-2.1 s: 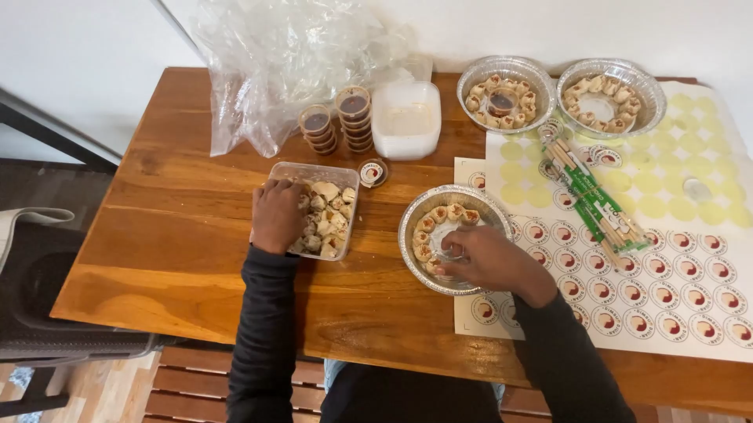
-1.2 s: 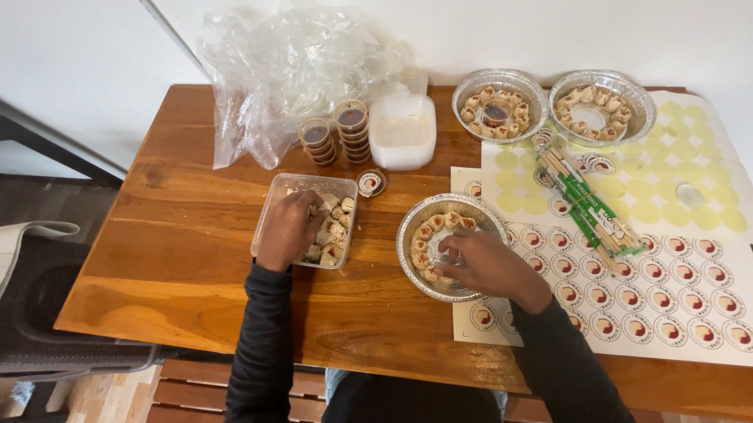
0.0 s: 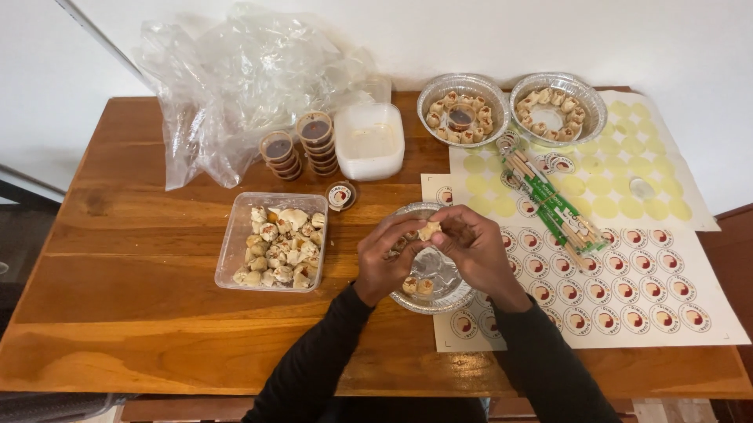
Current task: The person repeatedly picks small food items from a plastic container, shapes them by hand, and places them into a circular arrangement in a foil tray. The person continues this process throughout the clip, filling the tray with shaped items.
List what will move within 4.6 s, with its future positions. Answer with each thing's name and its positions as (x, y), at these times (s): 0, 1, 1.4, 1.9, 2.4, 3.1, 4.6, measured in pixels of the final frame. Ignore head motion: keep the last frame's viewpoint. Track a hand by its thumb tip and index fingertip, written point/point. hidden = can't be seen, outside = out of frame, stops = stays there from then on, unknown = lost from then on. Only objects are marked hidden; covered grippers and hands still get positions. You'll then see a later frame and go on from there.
left hand: (431, 238)/(425, 223) (426, 235)/(423, 223) (425, 234)/(422, 224) (426, 235)/(423, 223) (427, 234)/(417, 219) (417, 232)/(413, 220) (415, 227)/(417, 214)

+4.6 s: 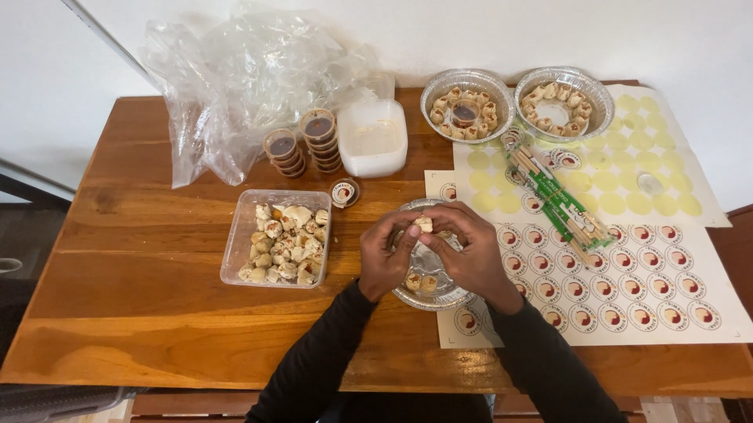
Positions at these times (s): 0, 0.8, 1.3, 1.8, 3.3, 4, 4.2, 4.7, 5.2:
left hand: (417, 224)/(419, 211) (419, 225)/(420, 217) (418, 227)/(418, 221) (416, 227)/(417, 220) (417, 229)/(418, 218) (418, 229)/(421, 220) (417, 230)/(420, 220) (420, 228)/(420, 217) (389, 205)/(384, 202)
right hand: (420, 235)/(426, 209) (422, 233)/(429, 210) (423, 235)/(429, 213) (423, 235)/(430, 212) (423, 234)/(429, 212) (424, 235)/(430, 213) (424, 234)/(430, 212) (424, 232)/(429, 210) (434, 222)/(442, 201)

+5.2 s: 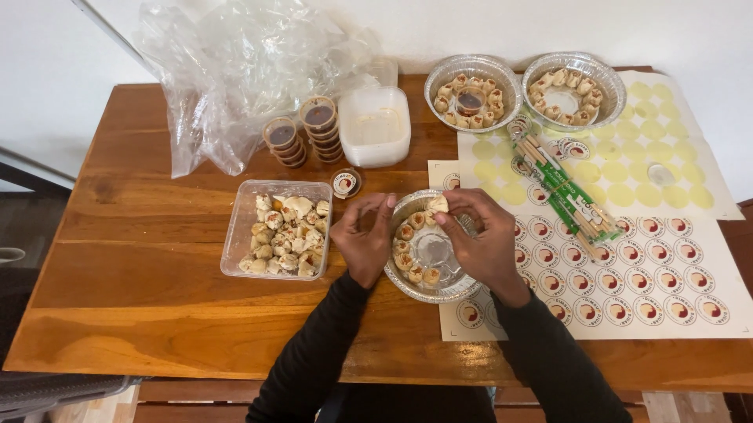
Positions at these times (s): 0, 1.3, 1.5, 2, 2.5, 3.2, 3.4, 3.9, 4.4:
small pale dumpling: (438, 206) (422, 212) (422, 213) (421, 219) (421, 221) (420, 224) (420, 224) (422, 220) (419, 216)
left hand: (392, 196)/(387, 193) (414, 214)/(416, 196) (416, 216)/(419, 198) (420, 223)/(422, 207) (422, 225)/(422, 210) (422, 226)/(422, 212) (421, 226)/(421, 213) (420, 223)/(421, 209) (417, 221)/(418, 203)
right hand: (438, 214)/(446, 192) (422, 222)/(426, 206) (424, 221)/(426, 207) (424, 222)/(424, 212) (424, 223)/(423, 214) (422, 224)/(421, 216) (423, 224)/(420, 217) (424, 223)/(424, 214) (418, 227)/(417, 203)

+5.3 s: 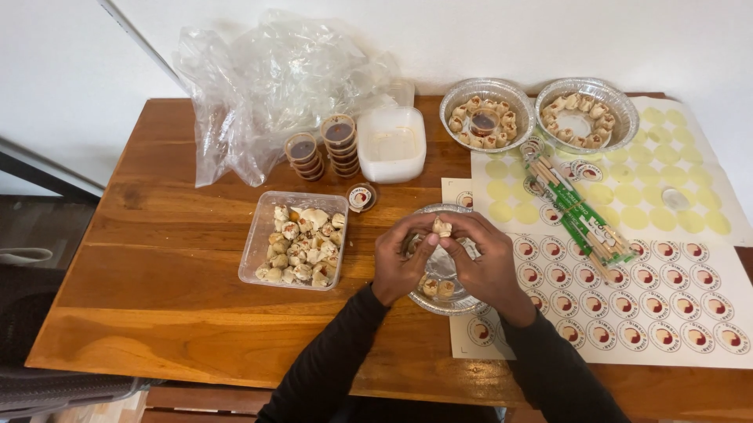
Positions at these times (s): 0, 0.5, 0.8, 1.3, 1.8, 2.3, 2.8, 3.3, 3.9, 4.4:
small pale dumpling: (442, 228) (444, 226) (463, 256) (464, 286) stops
small pale dumpling: hidden hidden hidden hidden hidden hidden hidden (322, 243) (457, 232) (458, 233)
left hand: (436, 233)/(435, 214) (438, 233)/(436, 224) (410, 215)/(410, 205) (409, 231)/(419, 218) (408, 230)/(418, 220) (370, 224)/(379, 213) (328, 261)/(335, 246) (326, 250)/(326, 237) (459, 237)/(460, 223) (450, 237)/(445, 223)
right hand: (443, 235)/(441, 214) (443, 237)/(447, 214) (469, 264)/(461, 248) (468, 285)/(460, 282) (462, 292)/(461, 289) (467, 287)/(461, 285) (459, 270)/(446, 262) (456, 269)/(443, 261) (452, 241)/(455, 216) (460, 236)/(459, 223)

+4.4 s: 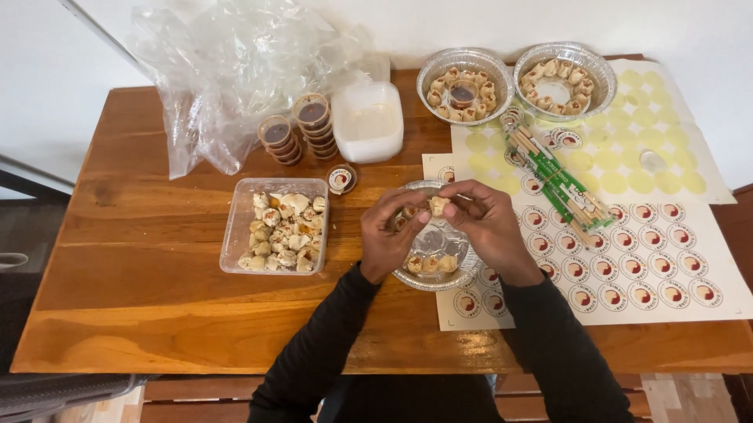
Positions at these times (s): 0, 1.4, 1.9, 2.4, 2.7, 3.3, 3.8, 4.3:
small pale dumpling: (439, 206) (435, 212) (435, 208) (431, 205) (425, 200) stops
right hand: (441, 208)/(440, 196) (440, 212)/(438, 203) (441, 210)/(438, 198) (425, 219)/(433, 190) (424, 214)/(431, 184) stops

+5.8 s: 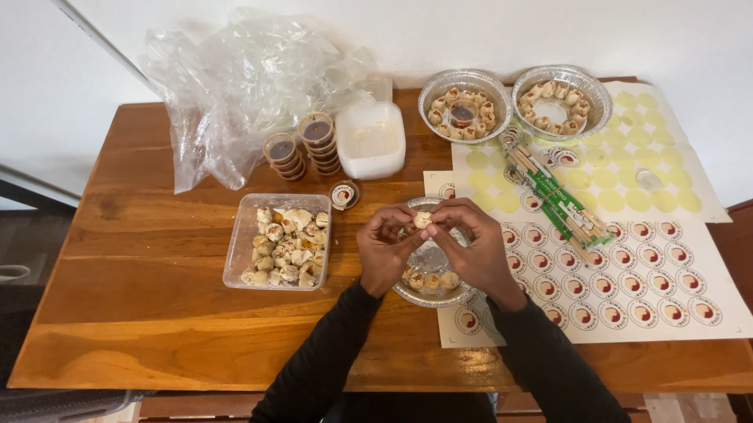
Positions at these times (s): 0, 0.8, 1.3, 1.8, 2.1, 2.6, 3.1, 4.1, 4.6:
small pale dumpling: (422, 220) (422, 218) (423, 225) (426, 226) (429, 229) (435, 225) (436, 228) (440, 231) (458, 267)
left hand: (431, 232)/(409, 221) (415, 219)/(417, 202) (411, 211)/(427, 212) (413, 218)/(423, 222) (420, 220)/(429, 228) (426, 229)/(431, 221) (425, 230)/(428, 224) (433, 233)/(433, 235) (418, 219)/(423, 213)
right hand: (427, 227)/(431, 218) (424, 228)/(421, 208) (421, 231)/(425, 217) (418, 239)/(425, 213) (419, 237)/(424, 220) (427, 233)/(430, 218) (433, 234)/(432, 218) (443, 234)/(439, 221) (460, 271)/(457, 263)

